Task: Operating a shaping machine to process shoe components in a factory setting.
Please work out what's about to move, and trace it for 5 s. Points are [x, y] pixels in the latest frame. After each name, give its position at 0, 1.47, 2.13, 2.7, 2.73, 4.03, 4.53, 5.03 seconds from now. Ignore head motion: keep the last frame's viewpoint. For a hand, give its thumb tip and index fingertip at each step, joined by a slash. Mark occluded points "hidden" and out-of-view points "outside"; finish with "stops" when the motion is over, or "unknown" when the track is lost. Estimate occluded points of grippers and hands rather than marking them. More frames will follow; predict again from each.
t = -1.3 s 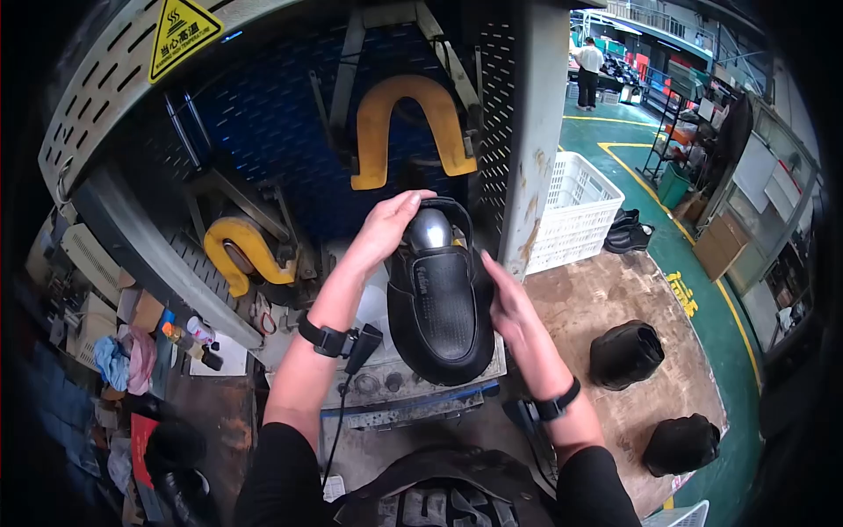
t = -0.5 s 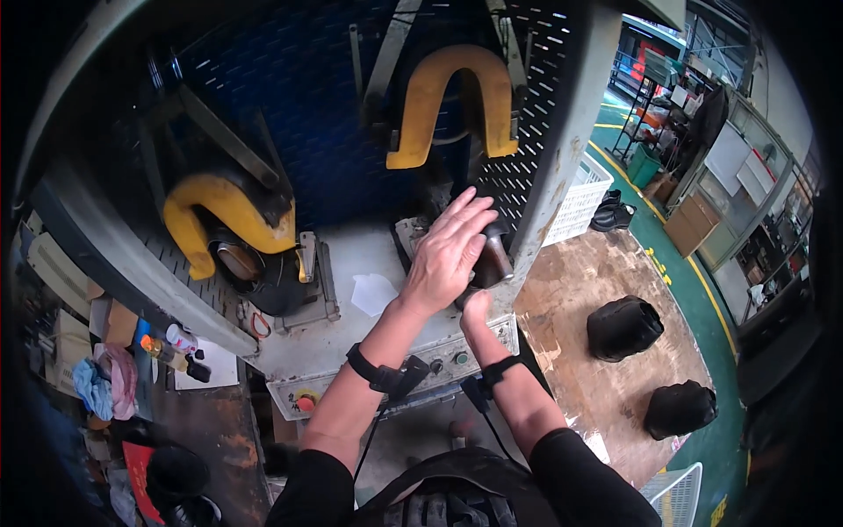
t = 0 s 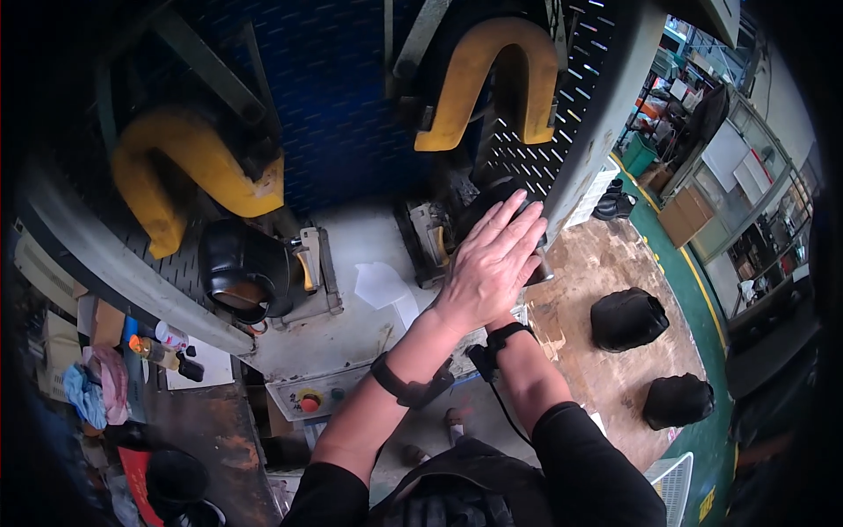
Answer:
black leather shoe upper: [501, 224] [474, 198] stops
black leather shoe upper: [248, 270] [253, 314] [451, 431] [628, 328] [635, 326] hidden hidden hidden
black leather shoe upper: hidden hidden hidden hidden hidden hidden [178, 476] [178, 457]
left hand: [529, 257]/[543, 221] [251, 368]/[230, 347] [453, 454]/[473, 436] [598, 406]/[607, 389] [604, 399]/[613, 384] [333, 482]/[324, 470] outside [182, 497]/[173, 493]
right hand: [511, 278]/[501, 273] [439, 316]/[431, 322] [480, 394]/[456, 403] [634, 366]/[624, 352] [640, 366]/[632, 351] [586, 317]/[592, 298] [256, 458]/[245, 457] [216, 471]/[211, 466]

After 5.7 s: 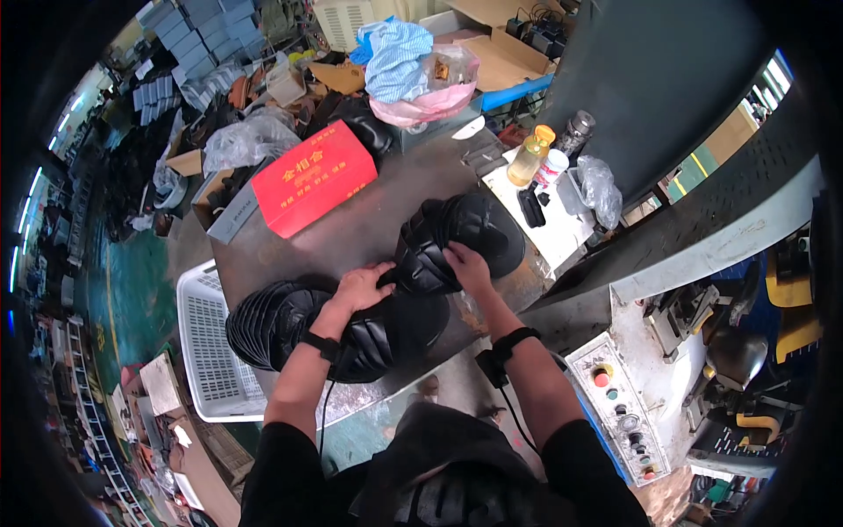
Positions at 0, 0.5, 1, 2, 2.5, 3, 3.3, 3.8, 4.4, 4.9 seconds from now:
black leather shoe upper: [482, 235] [522, 286] [689, 416] [723, 378] [715, 388] [720, 372] [731, 361] [708, 340] [732, 314] [715, 318]
left hand: [393, 287]/[392, 264] [476, 247]/[479, 220] [700, 380]/[700, 375] [770, 310]/[759, 312] [759, 331]/[766, 332] [750, 348]/[759, 356] [741, 358]/[753, 368] [638, 374]/[649, 376] [591, 371]/[601, 371] [592, 396]/[600, 393]
right hand: [449, 250]/[452, 244] [556, 289]/[550, 285] [694, 406]/[692, 398] [695, 390]/[694, 376] [667, 401]/[666, 379] [676, 365]/[666, 348] [679, 342]/[673, 335] [691, 324]/[690, 329] [697, 311]/[693, 318] [688, 329]/[680, 330]

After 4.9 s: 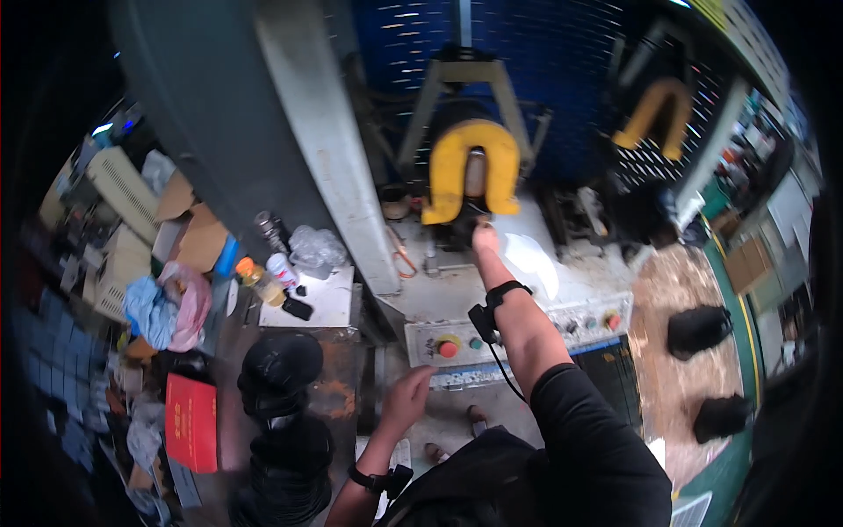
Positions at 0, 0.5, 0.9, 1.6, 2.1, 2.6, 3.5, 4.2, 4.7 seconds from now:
black leather shoe upper: [643, 213] [643, 213] [665, 218] [726, 330] [763, 395] [734, 407] [730, 398] stops
black leather shoe upper: hidden hidden hidden hidden hidden hidden [266, 392] [264, 382] [499, 450]
left hand: [435, 378]/[440, 368] [596, 296]/[597, 277] [620, 238]/[621, 221] [680, 392]/[694, 376] [740, 412]/[751, 408] [636, 415]/[639, 413] [262, 398]/[256, 392] [248, 384]/[247, 394] [455, 419]/[452, 415]
right hand: [485, 219]/[485, 226] [581, 351]/[572, 350] [649, 336]/[641, 335] [705, 365]/[696, 353] [754, 425]/[753, 424] [736, 415]/[748, 415] [538, 356]/[532, 351] [450, 389]/[437, 378] [501, 427]/[488, 418]

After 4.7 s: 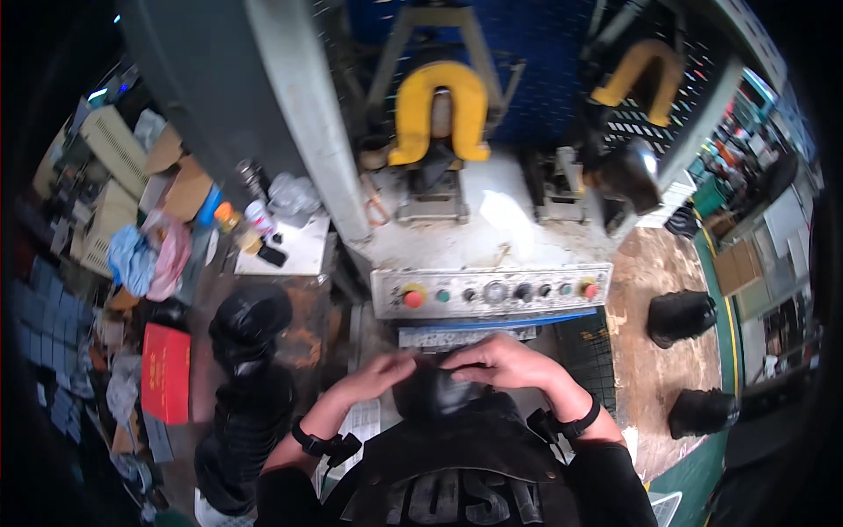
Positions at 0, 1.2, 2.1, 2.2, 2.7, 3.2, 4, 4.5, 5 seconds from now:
black leather shoe upper: [437, 145] [437, 145] [437, 145] [437, 145] [437, 145] [516, 298] [652, 326] [704, 315] [690, 315]
black leather shoe upper: [437, 389] [668, 213] [634, 179] [606, 185] [604, 157] stops
left hand: [414, 367]/[413, 364] [622, 124]/[624, 131] [625, 220]/[634, 194] [584, 245]/[593, 224] [390, 182]/[384, 169] [507, 342]/[523, 324] [610, 386]/[628, 374] [701, 316]/[710, 311] [689, 302]/[691, 297]
right hand: [459, 380]/[446, 368] [656, 220]/[635, 217] [591, 218]/[581, 218] [584, 216]/[573, 216] [578, 192]/[565, 198] [561, 225]/[543, 242] [664, 351]/[654, 331] [716, 345]/[714, 338] [690, 311]/[709, 302]

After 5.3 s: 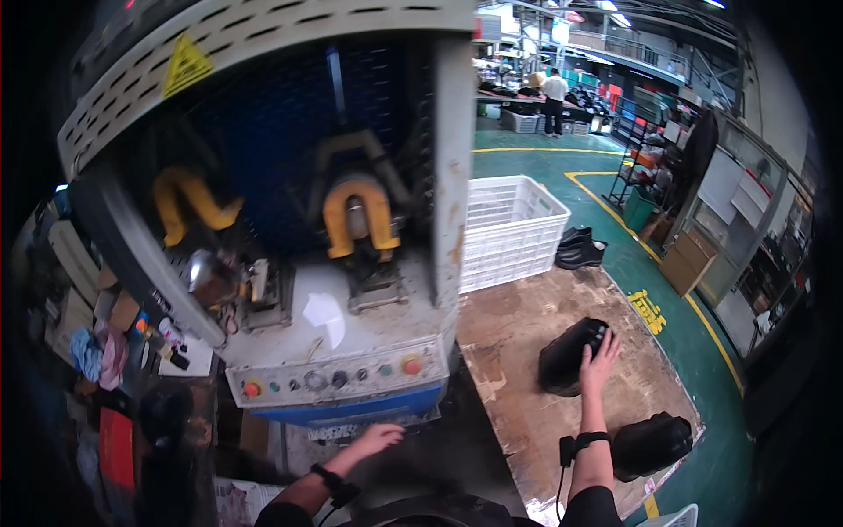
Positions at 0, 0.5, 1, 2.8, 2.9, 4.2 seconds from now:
black leather shoe upper: hidden [155, 406] [168, 408] [179, 305] [185, 304] [189, 295]
left hand: [397, 434]/[403, 431] [194, 439]/[196, 434] [153, 418]/[148, 415] [169, 252]/[185, 240] [172, 248]/[188, 239] [187, 276]/[207, 273]
right hand: [587, 347]/[610, 330] [418, 397]/[419, 383] [338, 419]/[337, 414] [220, 242]/[216, 245] [222, 239]/[219, 243] [284, 314]/[279, 316]

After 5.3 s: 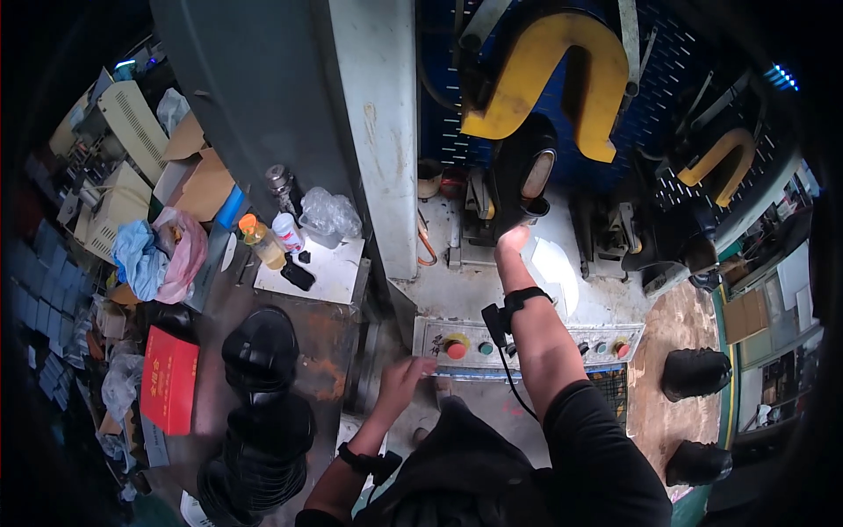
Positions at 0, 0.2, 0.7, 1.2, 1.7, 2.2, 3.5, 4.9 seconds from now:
black leather shoe upper: [678, 235] [678, 235] [678, 235] [691, 252] [699, 402] [741, 415] hidden [728, 471]
black leather shoe upper: [522, 174] [529, 176] [527, 205] stops
black leather shoe upper: [261, 345] [261, 345] [261, 345] [261, 345] [261, 345] [261, 345] [261, 345] [522, 413]
left hand: [423, 360]/[435, 362] [414, 369]/[427, 371] [516, 352]/[524, 354] [672, 264]/[672, 249] [678, 425]/[690, 417] [686, 454]/[702, 445] [449, 418]/[451, 408] [559, 411]/[567, 385]
right hand: [516, 213]/[512, 218] [509, 211]/[504, 218] [527, 240]/[521, 241] [641, 382]/[634, 380] [688, 384]/[671, 385] [715, 440]/[721, 423] [708, 396]/[717, 386] [575, 417]/[569, 408]

